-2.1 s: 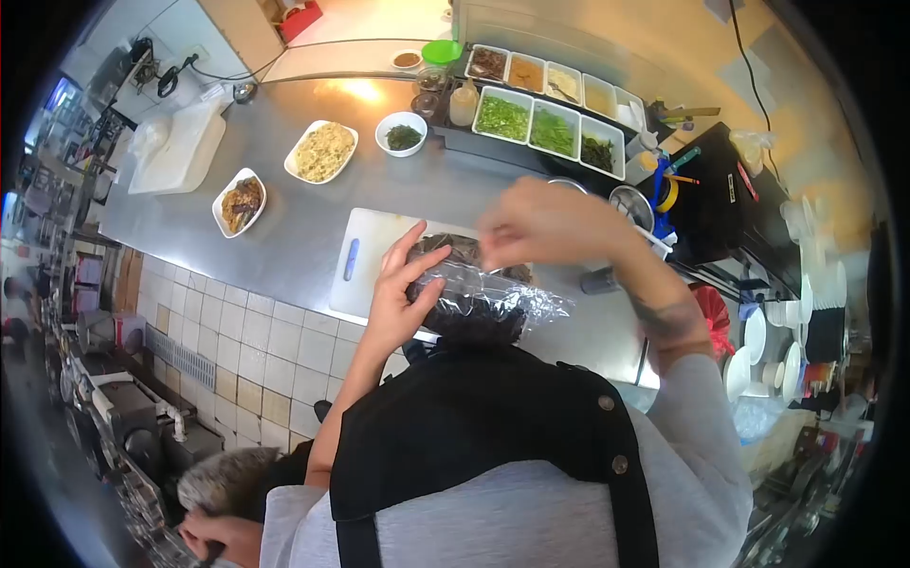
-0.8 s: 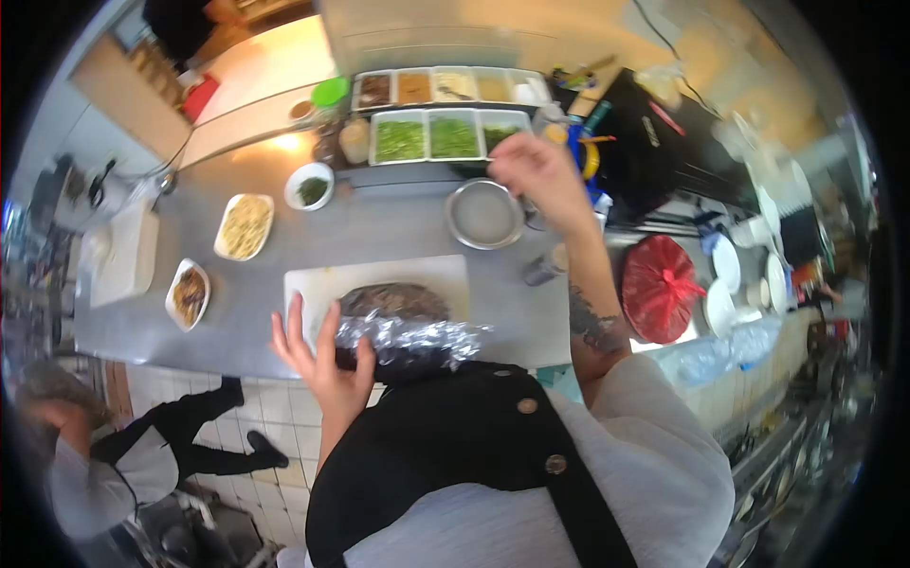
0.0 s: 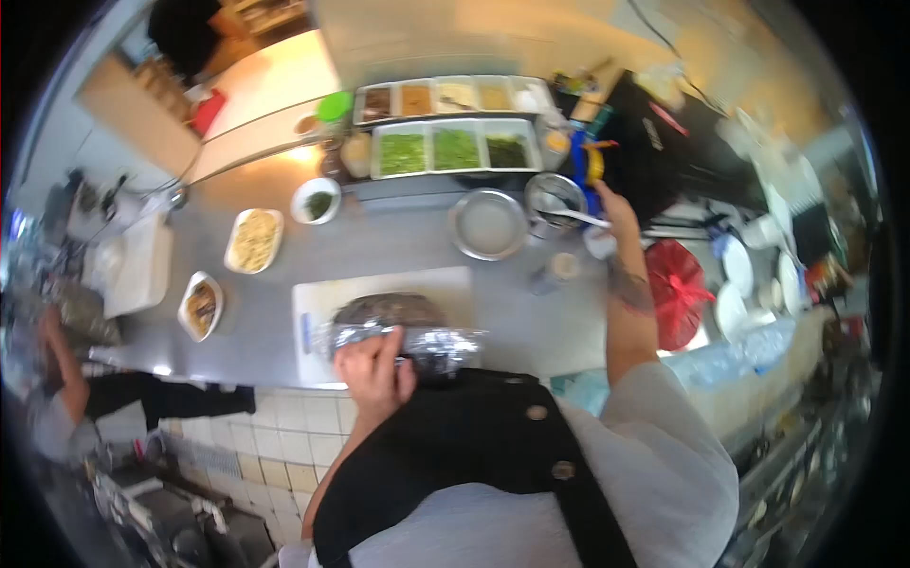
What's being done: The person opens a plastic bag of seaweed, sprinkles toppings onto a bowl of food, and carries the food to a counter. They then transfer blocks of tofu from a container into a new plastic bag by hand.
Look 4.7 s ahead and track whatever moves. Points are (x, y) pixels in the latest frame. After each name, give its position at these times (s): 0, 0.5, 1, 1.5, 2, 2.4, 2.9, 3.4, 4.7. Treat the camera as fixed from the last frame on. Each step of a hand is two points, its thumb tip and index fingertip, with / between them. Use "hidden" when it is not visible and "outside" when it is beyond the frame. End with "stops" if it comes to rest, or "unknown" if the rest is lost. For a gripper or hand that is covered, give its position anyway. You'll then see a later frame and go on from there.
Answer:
clear plastic bag of dark seaweed: (394, 338) (437, 314) (396, 335) (390, 336) (403, 333) (406, 329) (407, 326) (427, 315) (521, 353)
left hand: (407, 361)/(397, 332) (413, 366)/(410, 334) (414, 358)/(407, 327) (434, 361)/(428, 324) (440, 363)/(436, 322) (439, 364)/(452, 328) (442, 360)/(452, 328) (442, 370)/(424, 332) (449, 459)/(472, 363)
right hand: (598, 181)/(597, 194) (605, 177)/(602, 187) (600, 186)/(598, 192) (600, 216)/(599, 221) (615, 214)/(617, 213) (496, 232)/(502, 224) (435, 328)/(440, 306) (441, 322)/(444, 297) (564, 409)/(570, 371)

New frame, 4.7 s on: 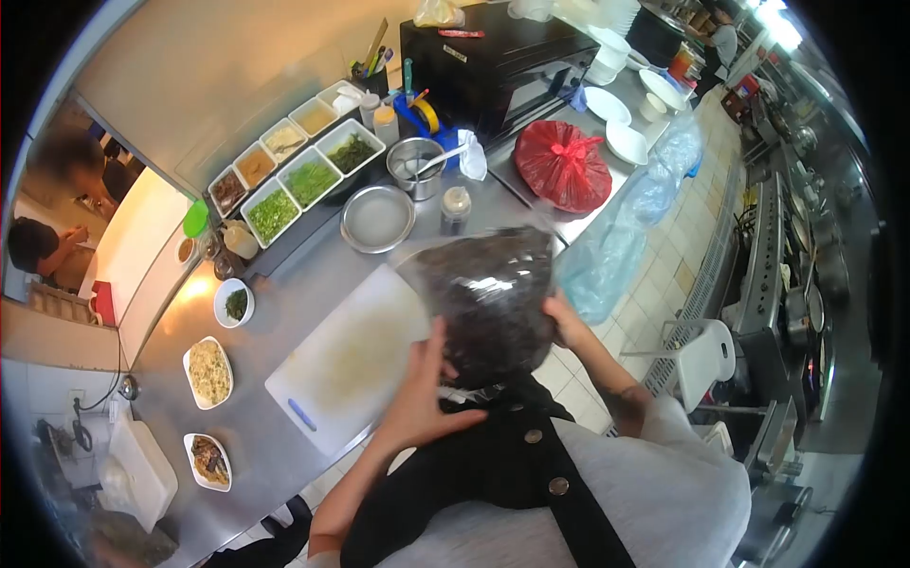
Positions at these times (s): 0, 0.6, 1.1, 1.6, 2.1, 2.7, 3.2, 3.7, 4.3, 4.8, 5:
clear plastic bag of dark seaweed: (483, 302) (522, 222) (519, 228) (507, 211) stops
square white bowl of braised eggplant: (209, 461) (209, 461) (209, 461) (209, 461) (213, 461) (307, 375) (308, 367) (309, 367) (297, 303) (297, 291) (297, 291)
small metal spoon: (287, 146) (287, 146) (287, 146) (287, 146) (287, 146) (285, 145) (281, 141) (292, 139) (299, 139) (288, 217) (293, 276)
left hand: (481, 413)/(435, 322) (546, 299)/(513, 248) (438, 394)/(417, 379) (234, 507)/(241, 501) (230, 487)/(228, 480) (308, 413)/(304, 398) (310, 414)/(311, 402) (320, 413)/(313, 402) (300, 347)/(289, 331) (299, 334)/(295, 327) (302, 345)/(299, 340)
right hand: (541, 303)/(524, 275) (569, 210)/(583, 184) (557, 168)/(570, 143) (308, 308)/(305, 283) (289, 263)/(293, 263) (293, 132)/(298, 133) (294, 129)/(296, 129) (300, 133)/(303, 132) (310, 137)/(311, 142) (313, 214)/(312, 213) (320, 265)/(314, 260)

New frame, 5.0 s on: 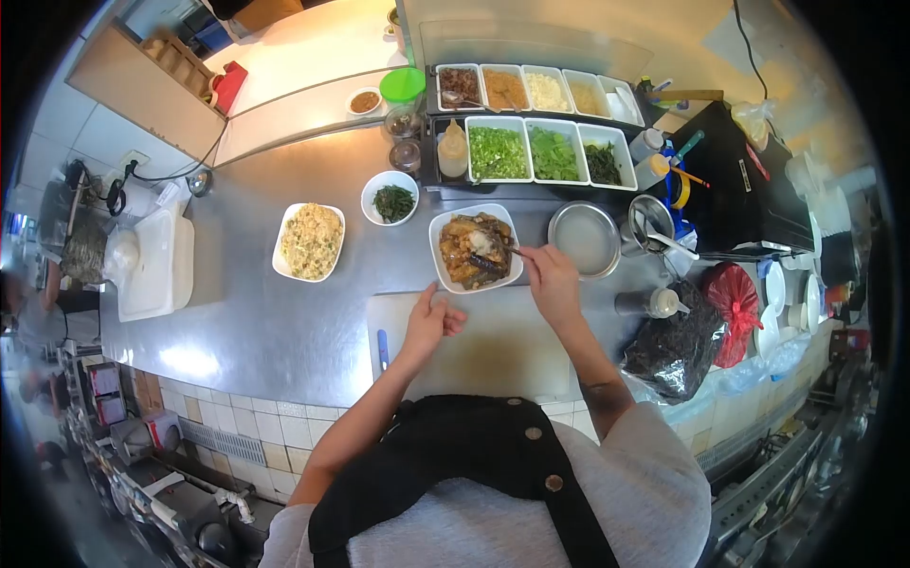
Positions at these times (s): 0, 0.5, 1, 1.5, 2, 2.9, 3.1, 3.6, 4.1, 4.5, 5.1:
square white bowl of braised eggplant: (475, 248) (475, 248) (475, 248) (475, 248) (475, 248) (475, 248) (477, 248) (474, 257) (477, 310) stops
small metal spoon: (500, 247) (583, 99) (516, 235) (504, 225) (506, 229) (510, 186) (584, 110) (550, 98) stops
squeeze bottle of amber oil: (651, 170) (651, 170) (651, 170) (651, 170) (651, 170) (651, 170) (651, 170) (651, 170) (651, 170) (651, 169) (556, 257)
left hand: (442, 300)/(434, 286) (447, 303)/(435, 285) (451, 311)/(440, 289) (446, 312)/(434, 292) (447, 310)/(435, 289) (447, 302)/(435, 281) (450, 284)/(443, 264) (437, 287)/(433, 262) (436, 337)/(436, 307) (438, 261)/(446, 268) (407, 263)/(429, 252)
right hand: (531, 257)/(528, 248) (601, 116)/(603, 112) (552, 237)/(546, 230) (539, 231)/(535, 223) (542, 234)/(538, 224) (559, 199)/(554, 190) (606, 133)/(608, 127) (501, 190)/(502, 189) (522, 195)/(528, 201) (632, 166)/(661, 169) (556, 288)/(554, 235)

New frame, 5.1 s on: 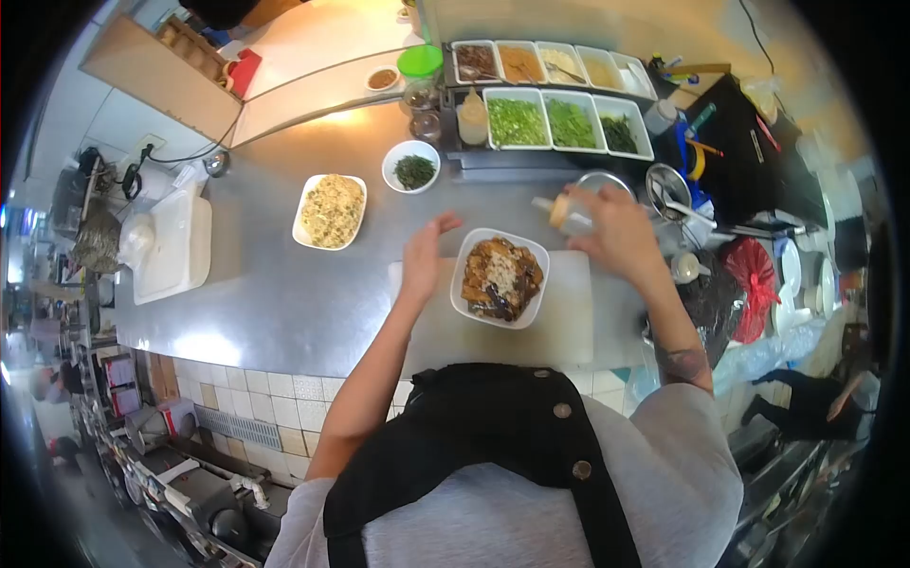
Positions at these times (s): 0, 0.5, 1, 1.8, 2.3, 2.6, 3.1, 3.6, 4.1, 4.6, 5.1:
square white bowl of braised eggplant: (499, 278) (499, 278) (499, 278) (499, 278) (499, 278) (499, 278) (499, 278) (501, 278) (439, 278) (332, 176) (327, 117)
square white bowl of fried rice: (330, 212) (330, 212) (332, 210) (417, 249) (479, 259) (481, 259) (419, 238) (282, 167) (278, 123) stops
squeeze bottle of amber oil: (579, 216) (589, 283) (662, 144) (669, 144) stops
left hand: (431, 221)/(452, 214) (391, 251)/(407, 244) (339, 237)/(342, 228) (389, 302)/(395, 283) (438, 311)/(440, 286) (442, 313)/(444, 284) (395, 291)/(401, 270) (283, 191)/(286, 185) (272, 133)/(278, 128) (253, 239)/(256, 231) (259, 341)/(250, 333)
right hand: (580, 244)/(576, 191) (565, 298)/(557, 269) (660, 138)/(685, 125) (638, 127)/(640, 124) (530, 219)/(522, 228) (532, 220)/(544, 228) (573, 249)/(567, 258) (528, 320)/(525, 308) (462, 327)/(474, 314) (352, 194)/(360, 192) (331, 184)/(344, 172)

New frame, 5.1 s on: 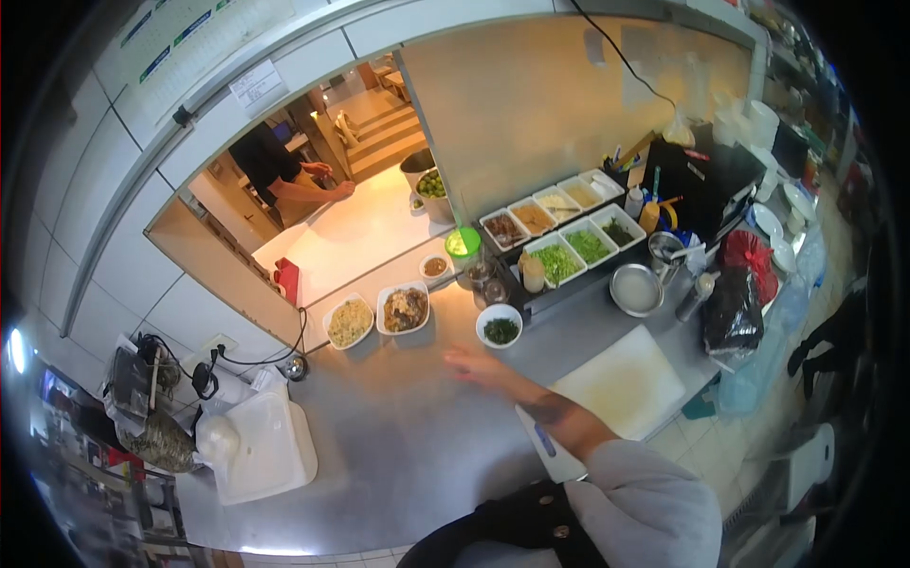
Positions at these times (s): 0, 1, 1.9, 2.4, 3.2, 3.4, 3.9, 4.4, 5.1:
white cutting board with blue handle: (606, 399) (606, 399) (606, 399) (606, 399) (606, 399) (606, 399) (606, 399) (606, 399) (585, 414)
small wooden clothespin: hidden hidden (671, 420) (482, 393) (392, 332) (390, 335) hidden hidden hidden
left hand: (407, 512)/(393, 509) (550, 527)/(549, 499) (544, 535)/(542, 511) (440, 559)/(431, 535) (214, 491)/(214, 485) (170, 446)/(167, 442) (281, 439)/(276, 426) (429, 459)/(424, 444) (593, 431)/(598, 402)
right hand: (450, 355)/(450, 345) (688, 451)/(684, 461) (682, 429)/(679, 431) (489, 397)/(493, 388) (396, 347)/(388, 324) (417, 392)/(430, 396) (449, 483)/(457, 481) (629, 410)/(637, 400) (635, 392)/(645, 375)

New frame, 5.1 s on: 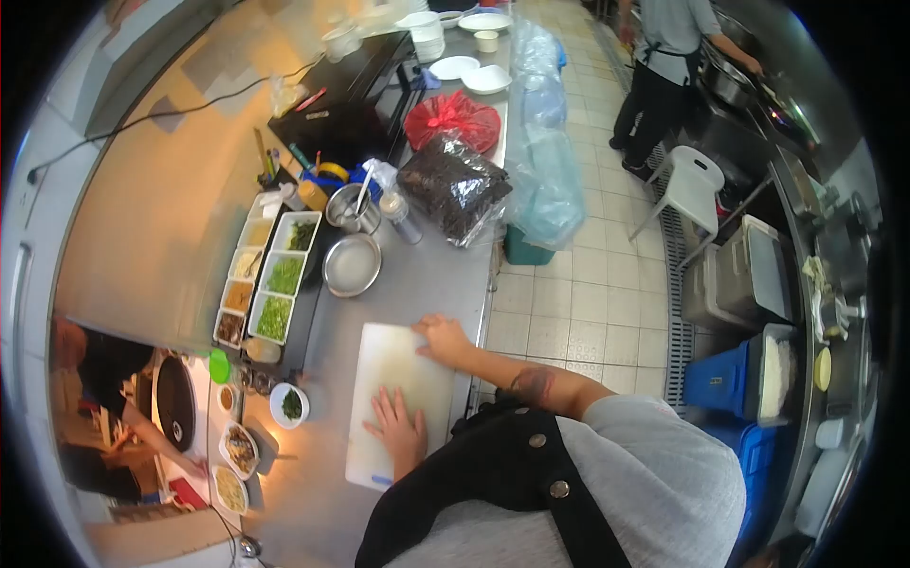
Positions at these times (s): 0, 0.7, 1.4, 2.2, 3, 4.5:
clear plastic bag of dark seaweed: (454, 186) (454, 187) (462, 182) (717, 192) (783, 260) (791, 256)
left hand: (420, 413)/(398, 392) (433, 337)/(409, 313) (470, 181)/(466, 194) (704, 176)/(703, 164) (767, 223)/(776, 229) (745, 237)/(738, 241)
right hand: (422, 349)/(418, 327) (497, 173)/(517, 171) (520, 174)/(508, 160) (728, 215)/(721, 208) (781, 267)/(777, 272) (793, 257)/(787, 257)

